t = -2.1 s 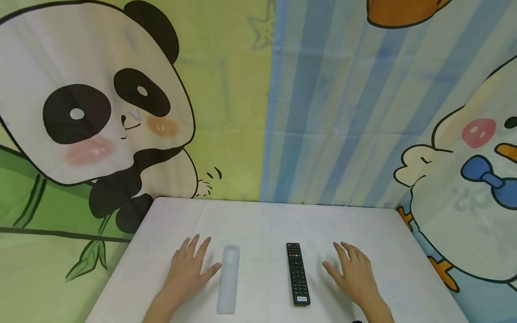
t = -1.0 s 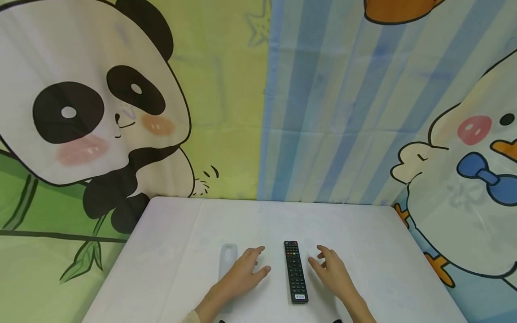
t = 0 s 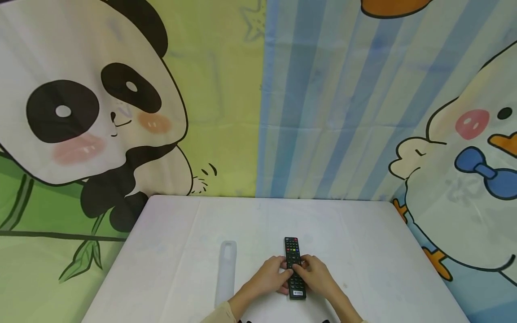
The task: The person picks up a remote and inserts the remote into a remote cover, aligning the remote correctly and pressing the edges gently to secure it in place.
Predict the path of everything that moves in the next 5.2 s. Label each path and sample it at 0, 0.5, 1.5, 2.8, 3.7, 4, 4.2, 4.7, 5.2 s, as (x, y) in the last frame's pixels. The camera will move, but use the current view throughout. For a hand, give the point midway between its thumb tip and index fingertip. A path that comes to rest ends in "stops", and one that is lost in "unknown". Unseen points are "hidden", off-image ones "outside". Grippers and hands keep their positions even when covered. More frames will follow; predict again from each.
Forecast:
black remote control: (295, 267) (293, 266) (260, 249) (266, 241) (269, 240) (266, 247) stops
left hand: (288, 268) (288, 266) (253, 250) (257, 246) stops
right hand: (295, 264) (293, 263) (263, 247) (266, 242) (269, 244) (267, 248) (267, 249) (272, 243) (271, 234)

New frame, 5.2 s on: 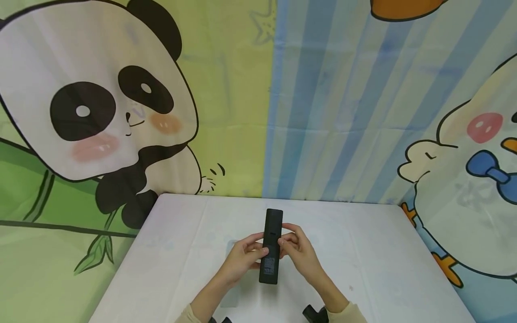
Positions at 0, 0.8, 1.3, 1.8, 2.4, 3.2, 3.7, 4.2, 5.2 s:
black remote control: (271, 246) (267, 245) (253, 227) (247, 227) (243, 230) (262, 222) (282, 221) (279, 222) (254, 207)
translucent silicone remote cover: (232, 274) (232, 274) (232, 274) (232, 274) (231, 275) (245, 270) (266, 269) (269, 275) (262, 256)
left hand: (266, 243) (248, 245) (221, 249) (225, 249) (226, 250) (242, 242) (266, 247) (268, 250) (258, 235)
right hand: (278, 234) (269, 234) (257, 219) (250, 218) (244, 221) (265, 213) (286, 212) (281, 211) (266, 243)

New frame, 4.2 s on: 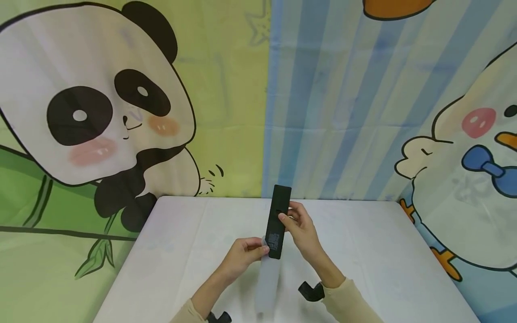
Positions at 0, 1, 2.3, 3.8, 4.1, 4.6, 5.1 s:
black remote control: (278, 222) (253, 207) (264, 210) (270, 227) (269, 228) (267, 232) (267, 235)
translucent silicone remote cover: (269, 274) (262, 256) (270, 264) (266, 279) (265, 278) (263, 274) (258, 273)
left hand: (267, 249) (257, 234) (260, 241) (263, 246) stops
right hand: (280, 210) (265, 242) (274, 243) (268, 227) (267, 230) (265, 234) (266, 227)

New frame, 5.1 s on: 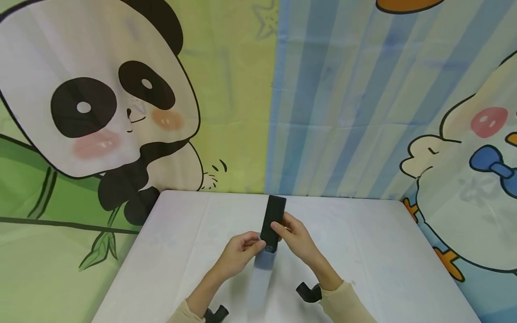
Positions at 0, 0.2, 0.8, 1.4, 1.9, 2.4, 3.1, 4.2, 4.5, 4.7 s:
black remote control: (271, 232) (272, 230) (270, 229) (271, 229) (266, 224) (256, 240) (259, 238) (271, 235) (274, 232) (275, 235)
translucent silicone remote cover: (262, 270) (264, 270) (262, 268) (263, 266) (265, 261) (264, 280) (265, 273) (271, 267) stops
left hand: (263, 242) (262, 243) (262, 248) (263, 243) (260, 236) (248, 214) (253, 214) (258, 224) (267, 243) (268, 245)
right hand: (269, 224) (270, 219) (268, 221) (269, 220) (274, 242) (268, 254) (268, 243) (270, 223) (275, 219) (276, 217)

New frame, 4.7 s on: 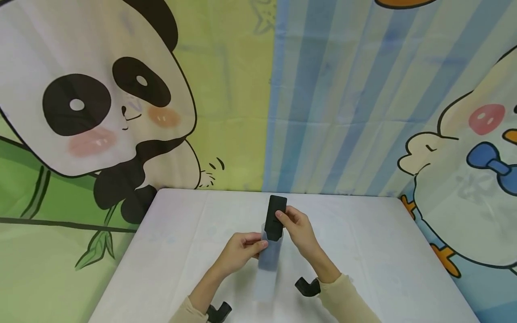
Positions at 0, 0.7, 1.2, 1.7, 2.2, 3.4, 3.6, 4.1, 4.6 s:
black remote control: (273, 233) (270, 236) (269, 236) (266, 236) (259, 244) (262, 239) (263, 244) (271, 239) (270, 236)
translucent silicone remote cover: (268, 262) (264, 261) (264, 259) (266, 261) (259, 270) (263, 259) (262, 261) (266, 256) (265, 254)
left hand: (265, 243) (265, 240) (264, 236) (260, 231) (255, 215) (253, 209) (260, 214) (262, 237) (260, 234)
right hand: (274, 215) (272, 221) (273, 221) (275, 242) (270, 248) (269, 232) (270, 220) (276, 211) (272, 205)

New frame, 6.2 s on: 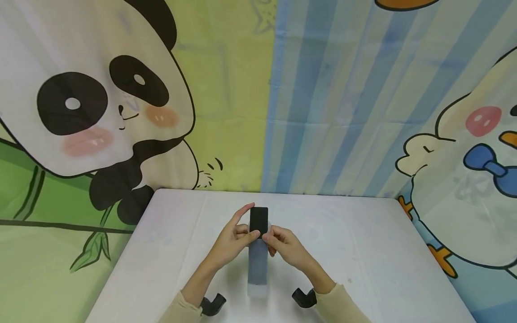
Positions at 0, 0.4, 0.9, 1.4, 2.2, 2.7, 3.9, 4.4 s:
black remote control: (258, 246) (259, 248) (265, 246) (261, 250) (263, 249) (262, 247) (265, 235) (264, 236)
translucent silicone remote cover: (258, 261) (258, 264) (265, 258) (261, 262) (261, 260) (260, 255) (262, 241) (261, 230)
left hand: (253, 219) (257, 220) (259, 218) (258, 219) (258, 237) stops
right hand: (266, 242) (271, 241) (273, 229) (264, 216) (266, 216) (267, 218) (266, 236) (264, 241)

